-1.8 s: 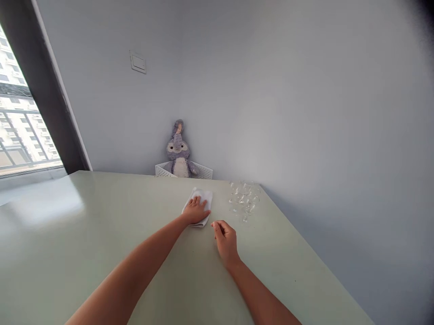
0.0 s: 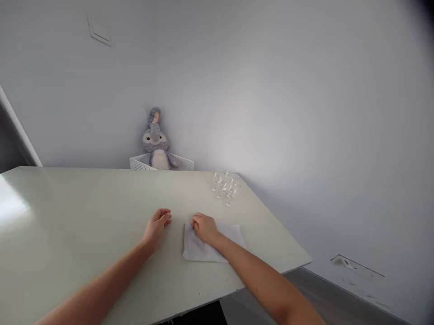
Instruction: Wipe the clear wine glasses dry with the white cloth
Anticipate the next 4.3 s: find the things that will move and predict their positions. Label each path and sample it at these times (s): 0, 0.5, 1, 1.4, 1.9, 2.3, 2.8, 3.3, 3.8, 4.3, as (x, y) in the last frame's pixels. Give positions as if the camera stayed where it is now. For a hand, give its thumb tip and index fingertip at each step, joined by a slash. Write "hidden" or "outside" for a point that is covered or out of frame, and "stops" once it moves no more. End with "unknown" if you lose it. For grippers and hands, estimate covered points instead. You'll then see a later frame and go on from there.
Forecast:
clear wine glass: (229, 191) (229, 191) (229, 191) (229, 191) (229, 191) (231, 194) (218, 198) (163, 202) (118, 192) (109, 196)
clear wine glass: (218, 186) (218, 186) (218, 186) (218, 186) (218, 186) (218, 186) (218, 186) (218, 186) (216, 191) (181, 186)
left hand: (170, 213)/(170, 213) (175, 216)/(174, 217) (175, 216)/(175, 217) (175, 217)/(176, 218) (175, 217)/(175, 218) (174, 217)/(176, 218) (176, 219)/(177, 218) (169, 209)/(169, 205) (128, 198)/(128, 196) (117, 203)/(117, 200)
right hand: (199, 225)/(193, 229) (197, 229)/(191, 234) (197, 230)/(190, 234) (197, 229)/(191, 234) (227, 207)/(226, 205) (230, 201)/(232, 199) (214, 205)/(214, 203) (166, 215)/(165, 211) (216, 195)/(221, 193) (175, 193)/(177, 192)

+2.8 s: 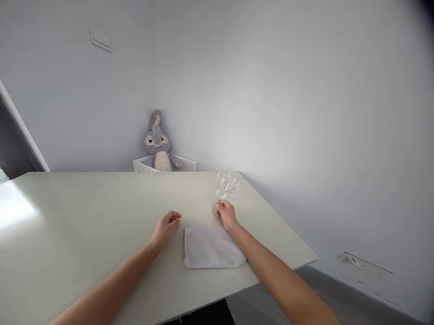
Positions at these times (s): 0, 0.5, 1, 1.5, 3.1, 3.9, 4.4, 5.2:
clear wine glass: (221, 198) (167, 203) (124, 195) (115, 199) (115, 198) (118, 195) stops
clear wine glass: (221, 185) (221, 185) (218, 190) (184, 187) (126, 187) stops
clear wine glass: hidden (219, 180) (219, 180) (219, 180) hidden (139, 187) stops
clear wine glass: hidden (232, 187) (232, 187) (232, 187) (232, 187) (232, 187) (232, 187) (202, 195)
left hand: (180, 219)/(181, 219) (174, 210)/(174, 206) (134, 201)/(133, 198) (123, 205)/(122, 202) (125, 205)/(123, 200) (128, 204)/(125, 199) (129, 207)/(125, 200) (128, 209)/(121, 200)
right hand: (217, 204)/(217, 203) (171, 216)/(169, 212) (219, 195)/(224, 193) (178, 194)/(181, 193) unknown

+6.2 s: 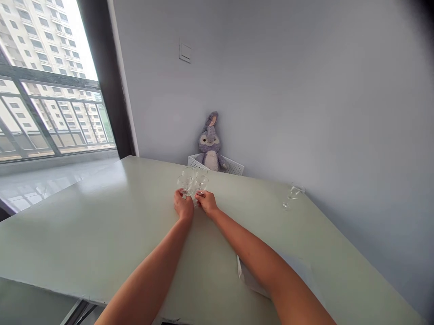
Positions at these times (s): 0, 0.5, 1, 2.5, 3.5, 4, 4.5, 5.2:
white cloth: (273, 276) (273, 276) (273, 276) (285, 283) (271, 192) (335, 232) (285, 230) (256, 270)
clear wine glass: (292, 196) (292, 196) hidden (192, 196) stops
left hand: (187, 198)/(183, 190) (188, 197)/(181, 189) (182, 200)/(176, 189) (172, 197)/(162, 190) (174, 194)/(166, 190) (177, 197)/(168, 193) (298, 244)/(285, 210) (186, 216)/(184, 214)
right hand: (196, 197)/(196, 192) (282, 197)/(283, 198) unknown

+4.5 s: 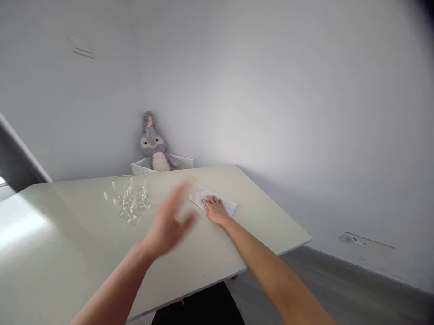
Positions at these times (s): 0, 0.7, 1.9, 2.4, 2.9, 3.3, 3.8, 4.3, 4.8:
white cloth: (214, 202) (194, 239) (220, 189) (204, 200) (184, 214) (178, 235) (179, 237) (184, 235) (185, 235)
clear wine glass: (131, 204) (131, 204) (144, 205) (147, 207) (161, 210) (170, 215) stops
left hand: (185, 209)/(180, 188) (118, 229)/(119, 227) (133, 204)/(145, 205) (138, 204)/(148, 205) (156, 207)/(158, 203) (171, 214)/(170, 208) (165, 211)/(171, 204) stops
right hand: (206, 207)/(203, 200) (179, 242)/(178, 227) (222, 178)/(211, 175) unknown

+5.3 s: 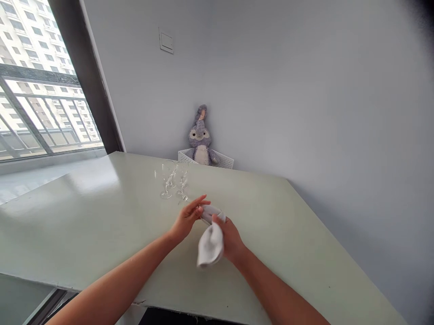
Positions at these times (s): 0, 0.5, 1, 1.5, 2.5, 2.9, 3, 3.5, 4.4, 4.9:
white cloth: (211, 238) (209, 238) (218, 222) (218, 224) (222, 213) (214, 220) (211, 222) (191, 233) (199, 237) (199, 237)
clear wine glass: (207, 212) (207, 213) (213, 211) (211, 214) (215, 219) (213, 207) (209, 203) (171, 179) (271, 191) (273, 190)
left hand: (202, 208)/(206, 197) (203, 208)/(207, 198) (201, 211)/(206, 204) (206, 219)/(204, 222) (211, 224)/(206, 227) (208, 217)/(205, 224) (206, 215)/(206, 221) (174, 194)/(177, 191) (194, 204)/(192, 197) (186, 203)/(185, 196)
right hand: (214, 217)/(207, 220) (211, 219)/(206, 217) (220, 209)/(219, 211) (219, 223)/(215, 222) (226, 209)/(223, 212) (227, 207)/(217, 208) (208, 219)/(204, 211) (199, 234)/(197, 218) (261, 195)/(261, 197) unknown

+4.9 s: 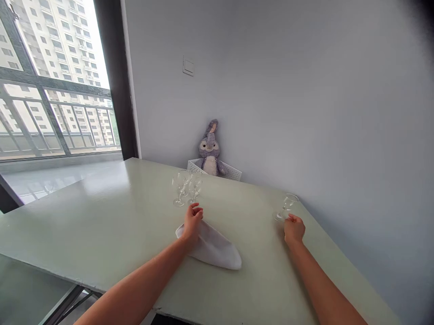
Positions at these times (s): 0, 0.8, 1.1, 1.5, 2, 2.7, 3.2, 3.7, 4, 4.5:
white cloth: (212, 247) (216, 235) (234, 233) (246, 220) (230, 219) (229, 228) (233, 223) (233, 224) (231, 220) (229, 225)
clear wine glass: (194, 190) (194, 190) (195, 191) (211, 195) (221, 208) (227, 211) stops
left hand: (200, 211)/(199, 204) (194, 206)/(185, 197) (202, 198)/(193, 190) (207, 203)/(208, 195) (214, 210)/(220, 199) (224, 207)/(226, 201) (225, 205)/(228, 202) (230, 210)/(233, 204) (226, 207)/(229, 208) (226, 206)/(227, 207)

